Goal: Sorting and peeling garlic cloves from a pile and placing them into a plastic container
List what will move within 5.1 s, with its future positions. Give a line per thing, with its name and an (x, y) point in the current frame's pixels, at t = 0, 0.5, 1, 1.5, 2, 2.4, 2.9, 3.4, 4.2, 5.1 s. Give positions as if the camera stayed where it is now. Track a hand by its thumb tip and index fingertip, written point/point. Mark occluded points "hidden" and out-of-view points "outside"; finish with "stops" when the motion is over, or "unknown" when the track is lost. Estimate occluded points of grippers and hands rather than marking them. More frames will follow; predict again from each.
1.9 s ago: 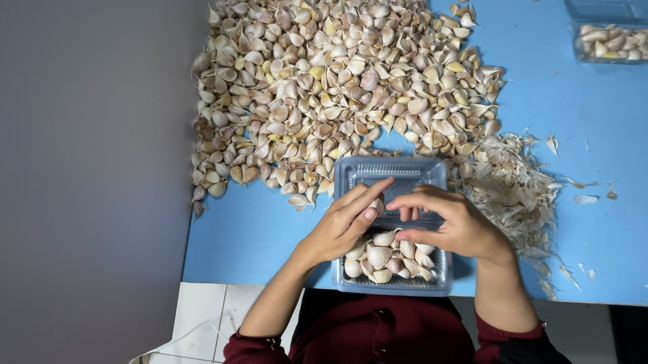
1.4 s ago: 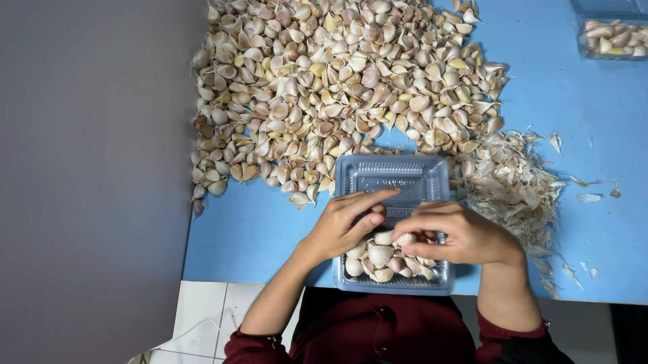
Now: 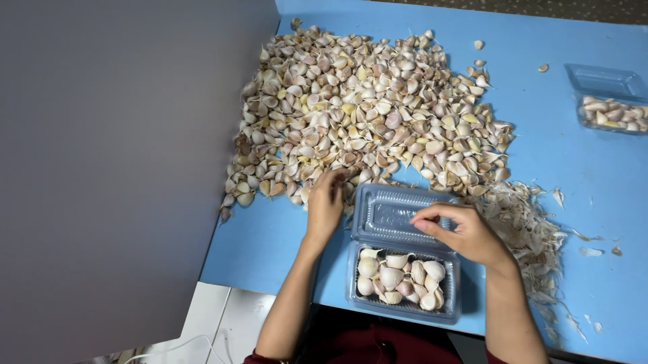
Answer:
cream garlic clove with a long tip: hidden hidden hidden hidden (333, 160) (360, 171) (369, 182) (376, 194) (379, 203) (377, 205)
white and tan garlic clove: hidden hidden hidden (340, 149) (345, 148) (363, 163) (385, 174) (402, 199) hidden (409, 213)
left hand: (341, 187)/(349, 174) (345, 181)/(340, 161) (342, 174)/(339, 158) (340, 170)/(337, 160) (341, 164)/(331, 160) (364, 177)/(355, 166) (369, 190)/(362, 176) (372, 199)/(368, 188) (372, 204)/(378, 195) (374, 209)/(378, 197)
right hand: (418, 226)/(411, 224) (367, 170)/(364, 168) (347, 160)/(347, 151) (348, 158)/(339, 149) (353, 156)/(351, 151) (368, 170)/(356, 158) (390, 164)/(379, 162) (403, 187)/(392, 187) (392, 198)/(388, 195) (393, 215)/(388, 197)

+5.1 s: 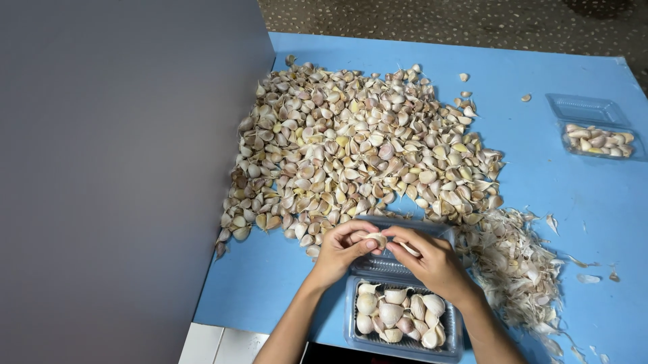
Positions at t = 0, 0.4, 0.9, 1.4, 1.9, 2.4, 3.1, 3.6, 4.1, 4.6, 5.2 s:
white and tan garlic clove: (408, 248) (409, 257) (417, 255) (415, 254) (413, 254) hidden hidden (409, 253) (412, 253) (412, 254) (425, 238)
left hand: (374, 244)/(377, 232) (367, 240)/(371, 236) (367, 233)/(379, 227) (381, 247)/(380, 236) (378, 246)/(375, 227) (380, 247)/(383, 230) (373, 240)/(379, 226) (376, 241)/(380, 226) (379, 242)/(383, 231) (379, 244)/(385, 231) (364, 229)/(361, 214)
right hand: (392, 250)/(387, 233) (387, 257)/(383, 238) (394, 249)/(390, 229) (396, 250)/(393, 234) (395, 247)/(392, 236) (388, 246)/(388, 232) (392, 244)/(387, 230) (392, 242)/(388, 233) (393, 249)/(390, 238) (394, 248)/(389, 237) (435, 218)/(433, 214)

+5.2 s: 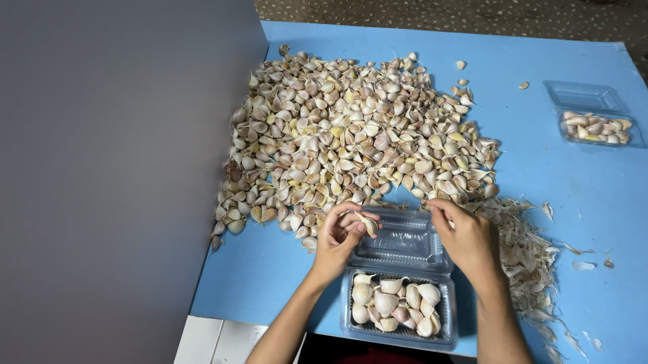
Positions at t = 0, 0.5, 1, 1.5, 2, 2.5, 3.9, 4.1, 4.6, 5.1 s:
cream garlic clove with a long tip: (369, 224) (367, 222) (366, 229) (376, 232) (367, 238) (363, 237) hidden hidden hidden hidden
white and tan garlic clove: (424, 230) (435, 217) (406, 232) (400, 233) (388, 237) (380, 231) (386, 230) (388, 232) (388, 231) (391, 237)
left hand: (363, 222)/(359, 206) (370, 228)/(369, 210) (372, 231)/(376, 221) (383, 234)/(387, 225) (386, 238)/(389, 228) (383, 237)/(383, 223) (385, 236)/(390, 232) (385, 237)/(391, 233) (387, 236)/(391, 232) (390, 238)/(395, 236)
right hand: (435, 210)/(432, 206) (426, 224)/(412, 198) (397, 243)/(388, 215) (396, 244)/(391, 200) (391, 245)/(381, 215) (395, 235)/(389, 222) (402, 230)/(400, 234) (405, 229)/(400, 235) (402, 230)/(396, 233) (400, 238)/(396, 238)

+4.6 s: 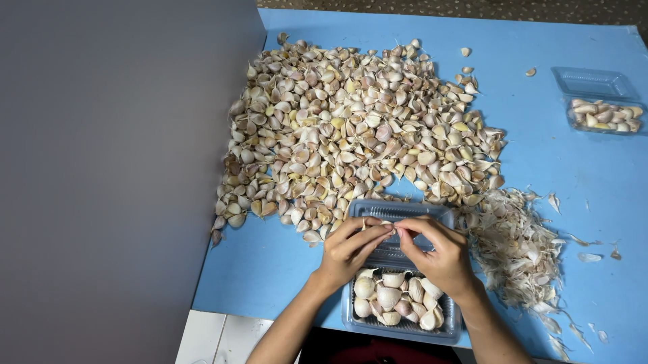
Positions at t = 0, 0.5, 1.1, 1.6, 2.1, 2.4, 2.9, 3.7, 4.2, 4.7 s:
cream garlic clove with a long tip: hidden hidden hidden (355, 218) (362, 224) (366, 230) (364, 228) (369, 234) (352, 221) (360, 228)
white and tan garlic clove: (387, 226) (390, 232) (387, 232) (368, 216) (377, 223) (384, 230) (386, 233) (391, 240) (373, 221) (385, 225)
left hand: (386, 232)/(391, 228) (389, 234)/(394, 232) (382, 235)/(387, 236) (364, 219)/(367, 205) (370, 225)/(379, 208) (375, 234)/(384, 219) (373, 232)/(383, 221) (384, 239)/(390, 233) (364, 221)/(368, 210) (376, 224)/(376, 215)
right hand: (402, 226)/(395, 228) (400, 233)/(396, 233) (400, 233)/(395, 232) (422, 211)/(415, 207) (407, 224)/(399, 215) (397, 233)/(392, 231) (397, 233)/(396, 235) (399, 244)/(402, 238) (446, 208)/(443, 211) (417, 225)/(419, 201)

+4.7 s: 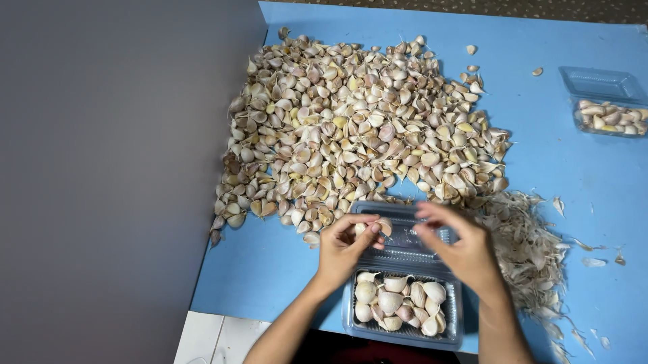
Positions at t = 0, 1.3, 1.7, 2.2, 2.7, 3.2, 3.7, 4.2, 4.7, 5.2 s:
white and tan garlic clove: (385, 226) (391, 238) (389, 239) (388, 238) (383, 237) (375, 226) (379, 226) (384, 227) (388, 226) (388, 222)
left hand: (376, 226)/(376, 216) (384, 234)/(390, 223) (381, 234)/(390, 226) (382, 234)/(387, 224) (376, 229)/(389, 226) (367, 218)/(381, 213) (371, 222)/(382, 212) (379, 227)/(384, 210) (375, 230)/(386, 210) (376, 228)/(390, 215)
right hand: (418, 227)/(420, 203) (400, 242)/(398, 241) (403, 239)/(398, 238) (399, 240)/(395, 235) (408, 236)/(405, 234) (485, 202)/(475, 193) (398, 233)/(393, 219) (388, 235)/(386, 216) (396, 232)/(388, 217) (400, 227)/(390, 222)

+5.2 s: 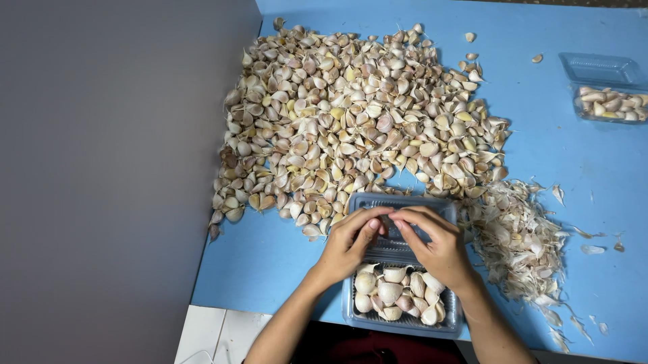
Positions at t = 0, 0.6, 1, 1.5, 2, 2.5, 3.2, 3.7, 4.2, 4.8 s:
cream garlic clove with a long tip: hidden hidden hidden hidden hidden hidden hidden (360, 215) (388, 232) (396, 247)
white and tan garlic clove: (388, 216) (391, 223) (393, 222) (390, 226) (394, 226) (394, 228) (394, 230) (411, 260) (415, 269) (416, 270)
left hand: (376, 223)/(390, 209) (365, 216)/(375, 203) (377, 223)/(382, 217) (375, 224)/(378, 223) (380, 225)/(383, 220) (380, 226)/(385, 225) (381, 226)/(381, 224) (357, 223)/(369, 194) (386, 242)/(387, 227) (389, 254)/(391, 244)
right hand: (400, 220)/(390, 216) (393, 230)/(384, 216) (395, 231)/(391, 208) (402, 225)/(389, 218) (405, 224)/(392, 220) (400, 227)/(389, 219) (395, 236)/(387, 221) (415, 266)/(403, 259) (417, 266)/(417, 269) (408, 254)/(407, 253)

